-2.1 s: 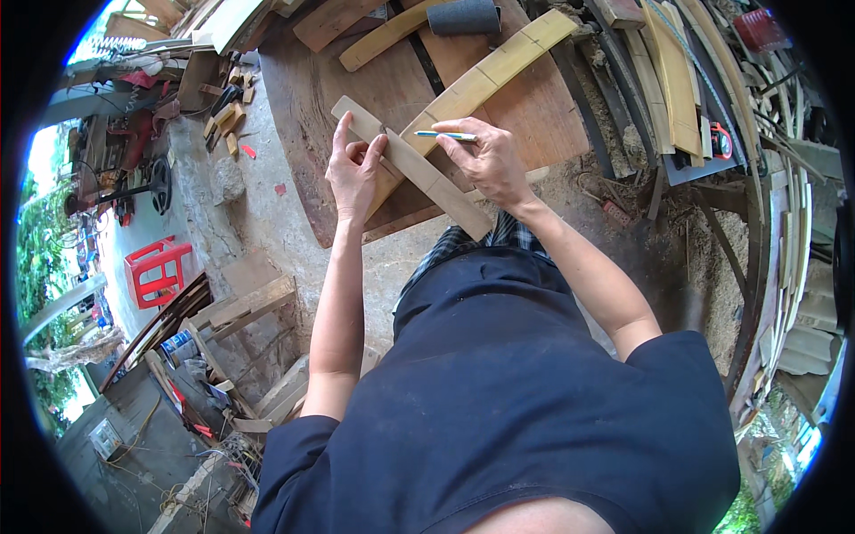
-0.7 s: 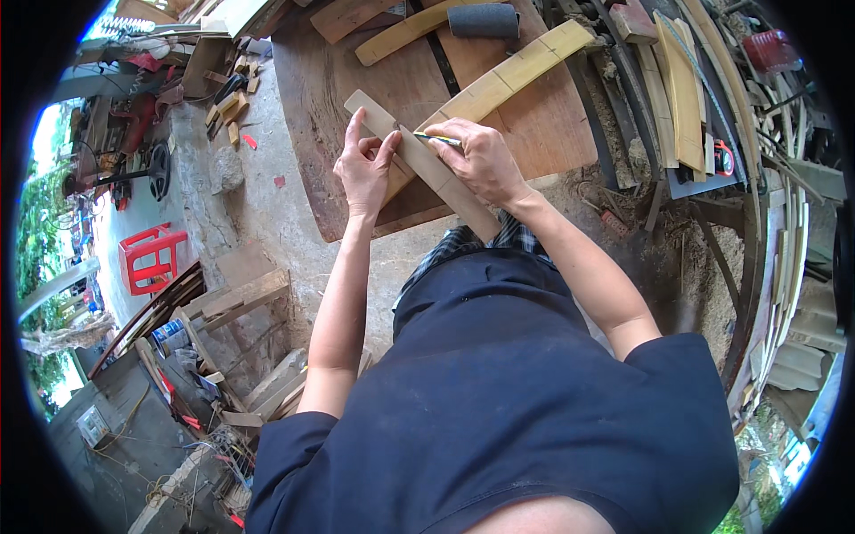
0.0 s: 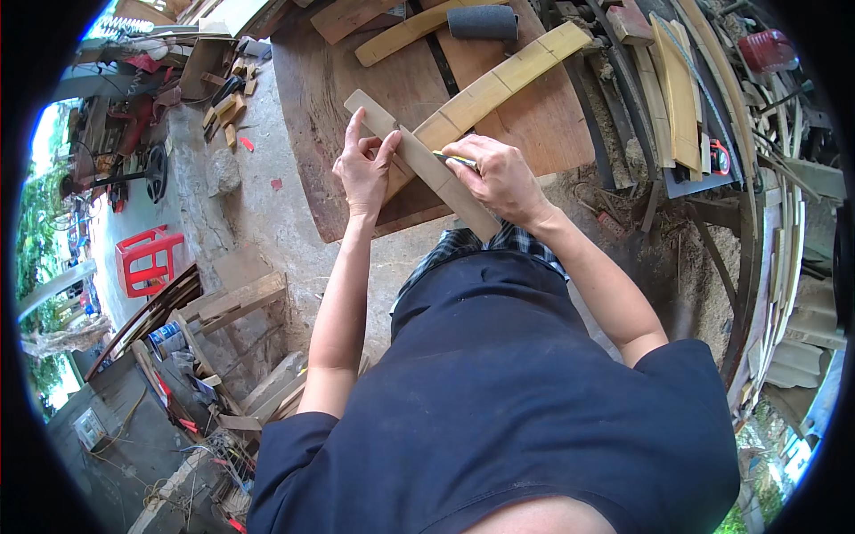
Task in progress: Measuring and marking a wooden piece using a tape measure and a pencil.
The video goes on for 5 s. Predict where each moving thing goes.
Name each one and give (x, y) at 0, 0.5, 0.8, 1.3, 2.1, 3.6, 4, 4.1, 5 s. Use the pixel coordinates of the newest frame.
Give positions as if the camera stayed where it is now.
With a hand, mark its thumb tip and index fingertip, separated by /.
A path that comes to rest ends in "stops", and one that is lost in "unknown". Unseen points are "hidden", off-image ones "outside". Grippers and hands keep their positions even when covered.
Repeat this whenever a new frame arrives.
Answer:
short pale wooden slat: (423, 162) (424, 161) (424, 160) (481, 107) (426, 148) stops
long yellow plank with pencil marks: (466, 107) (466, 107) (466, 107) (470, 106) (426, 130) stops
yellow and blue pencil: (458, 159) (471, 163) (461, 141) (533, 113) (456, 132) (460, 131) (465, 129) (461, 128) (444, 127)
left hand: (398, 134)/(360, 109) (401, 133)/(361, 109) (401, 132)/(360, 108) (398, 186)/(378, 154) (399, 121)/(359, 95) (408, 131)/(361, 96) stops
right hand: (449, 160)/(445, 149) (462, 167)/(458, 155) (446, 192)/(454, 159) (503, 162)/(519, 127) (443, 186)/(452, 148) (440, 194)/(452, 139) (460, 125)/(453, 113) (457, 124)/(450, 117) (440, 126)/(435, 122)

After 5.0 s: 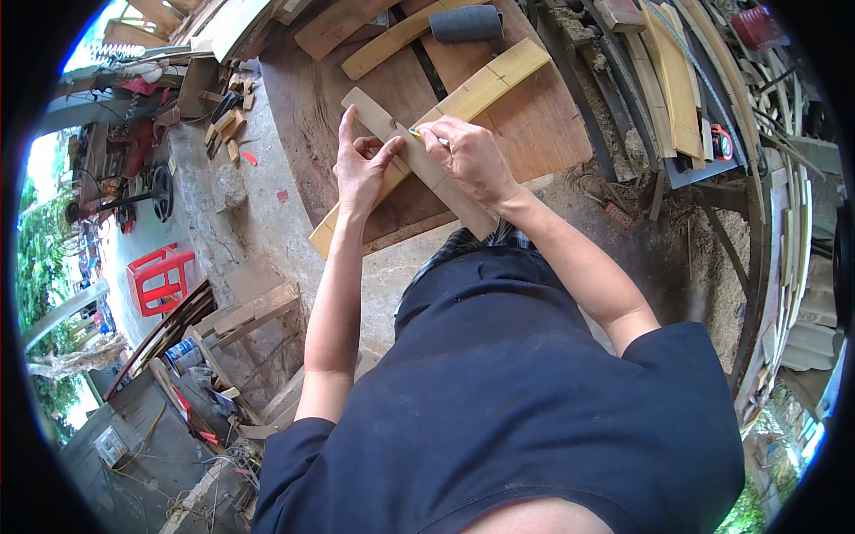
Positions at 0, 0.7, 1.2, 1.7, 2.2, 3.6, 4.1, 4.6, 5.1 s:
short pale wooden slat: (419, 159) (421, 160) (422, 159) (406, 155) (478, 102) (430, 142) stops
long yellow plank with pencil marks: (418, 138) (418, 138) (418, 138) (418, 138) (436, 126) (399, 162) stops
yellow and blue pencil: (433, 138) (454, 157) (468, 170) (446, 155) (523, 118) (466, 140) (466, 143) (488, 128) (452, 128)
left hand: (402, 140)/(353, 110) (403, 142)/(353, 111) (404, 141)/(354, 109) (383, 140)/(339, 112) (371, 218)/(350, 186) (406, 119)/(365, 93) stops
right hand: (428, 137)/(424, 133) (448, 151)/(443, 148) (462, 161)/(456, 159) (436, 208)/(444, 163) (500, 164)/(514, 127) (464, 186)/(467, 147) (462, 189)/(466, 147) (472, 144)/(469, 119) (448, 127)/(444, 120)

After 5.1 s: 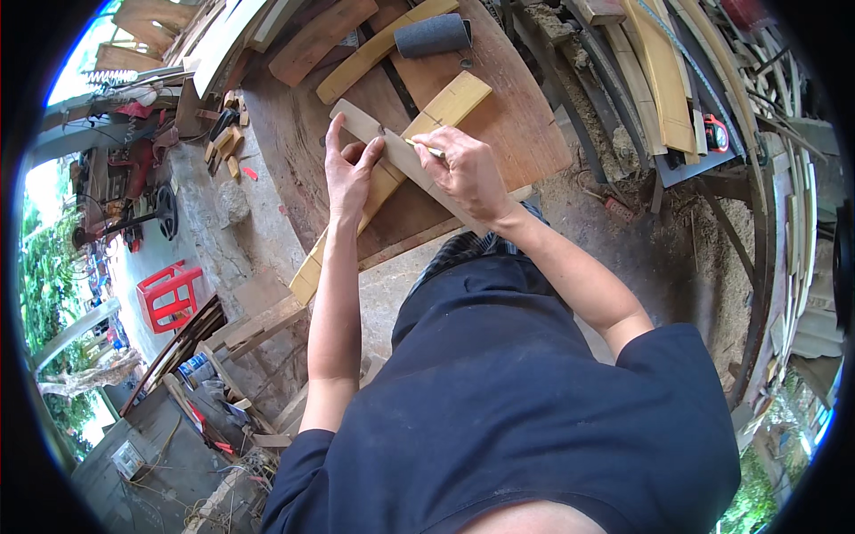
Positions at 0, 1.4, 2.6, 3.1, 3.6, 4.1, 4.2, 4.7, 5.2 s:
short pale wooden slat: (409, 162) (419, 161) (415, 164) (421, 146) (463, 129) (438, 151) stops
long yellow plank with pencil marks: (381, 180) (381, 180) (381, 180) (381, 180) (368, 207) (361, 210) stops
yellow and blue pencil: (426, 147) (442, 148) (456, 150) (454, 137) (506, 137) (469, 148) (468, 148) (465, 147) (469, 140)
left hand: (383, 140)/(342, 116) (386, 139)/(345, 115) (385, 138)/(342, 115) (397, 172)/(360, 140) (374, 218)/(352, 189) (418, 129)/(385, 100) stops
right hand: (421, 146)/(418, 138) (436, 145)/(433, 141) (452, 149)/(450, 144) (450, 188)/(461, 152) (490, 181)/(505, 149) (457, 195)/(470, 160) (456, 193)/(468, 160) (457, 194)/(468, 159) (460, 192)/(472, 149)

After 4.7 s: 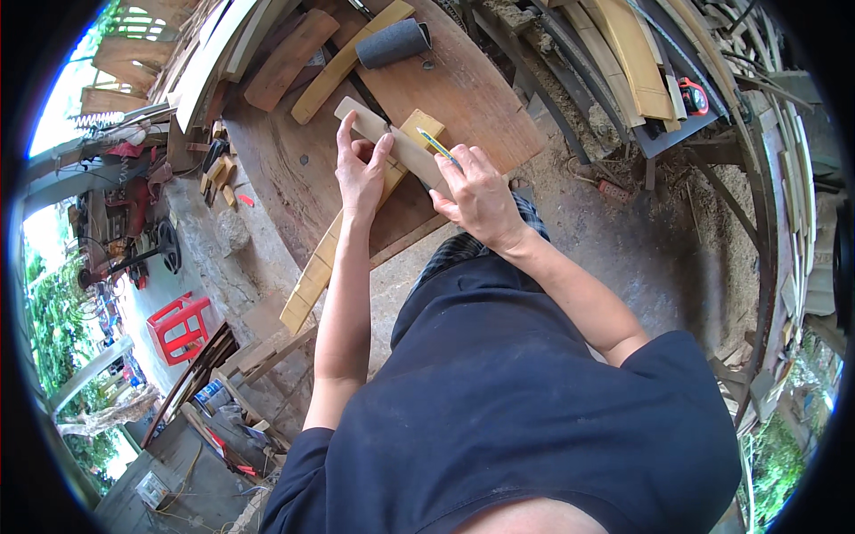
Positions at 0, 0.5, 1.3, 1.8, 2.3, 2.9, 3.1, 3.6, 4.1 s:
short pale wooden slat: (410, 156) (411, 156) (415, 160) (418, 161) (421, 158) (426, 156) (426, 156) (429, 151) (413, 141)
yellow and blue pencil: (438, 147) (441, 139) (427, 142) (438, 147) (434, 137) (433, 133) (454, 152) (434, 127) (452, 166)
right hand: (437, 194)/(442, 158) (439, 192)/(444, 147) (426, 143)/(422, 133) (433, 148)/(430, 142) (432, 139)/(429, 133) (434, 138)/(429, 132) (449, 153)/(443, 147) (432, 126)/(432, 126) (437, 180)/(452, 154)

